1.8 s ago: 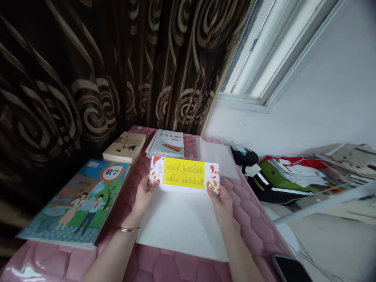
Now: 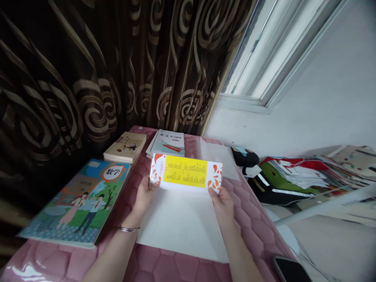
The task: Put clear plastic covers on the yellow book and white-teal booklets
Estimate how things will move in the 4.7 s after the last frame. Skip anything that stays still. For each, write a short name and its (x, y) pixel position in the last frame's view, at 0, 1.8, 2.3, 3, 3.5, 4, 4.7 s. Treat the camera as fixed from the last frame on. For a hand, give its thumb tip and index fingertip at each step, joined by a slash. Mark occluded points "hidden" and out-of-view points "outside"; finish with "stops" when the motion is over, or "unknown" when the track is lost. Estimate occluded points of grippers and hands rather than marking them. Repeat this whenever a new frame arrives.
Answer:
book with yellow cover flap: (184, 204) (183, 202) (182, 228) (177, 236) stops
clear plastic book cover: (186, 169) hidden hidden (179, 183) (178, 184) stops
left hand: (160, 181)/(155, 178) (182, 253)/(195, 241) outside/(200, 273) (147, 188)/(146, 185) (151, 187)/(149, 178) (151, 186)/(150, 180) (165, 192)/(169, 184)

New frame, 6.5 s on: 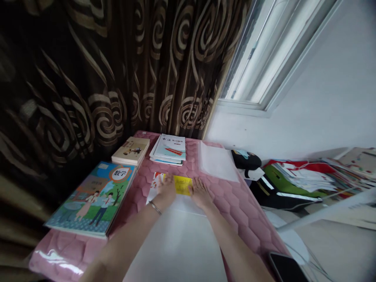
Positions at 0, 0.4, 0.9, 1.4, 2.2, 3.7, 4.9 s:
left hand: (172, 187)/(175, 177) (173, 186)/(172, 176) (169, 186)/(172, 177) (171, 194)/(170, 183) (173, 209)/(169, 198) (173, 210)/(170, 198) (208, 212)/(202, 197)

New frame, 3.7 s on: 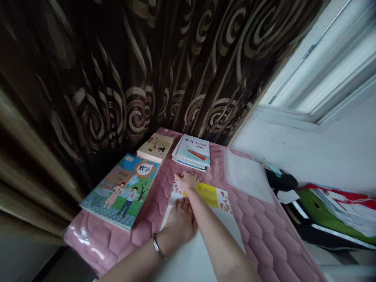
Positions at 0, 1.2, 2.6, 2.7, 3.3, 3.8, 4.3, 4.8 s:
left hand: (198, 218)/(194, 204) (238, 230)/(230, 211) (239, 231)/(231, 215) (239, 231)/(230, 215) (238, 231)/(230, 213) (239, 232)/(230, 214) (211, 202)/(211, 193) (196, 192)/(192, 180)
right hand: (176, 174)/(181, 177) (228, 208)/(226, 202) (226, 193)/(233, 195) (226, 192)/(233, 194) (227, 206)/(232, 201) (225, 194)/(227, 192) (216, 199)/(216, 190) (212, 197)/(213, 188)

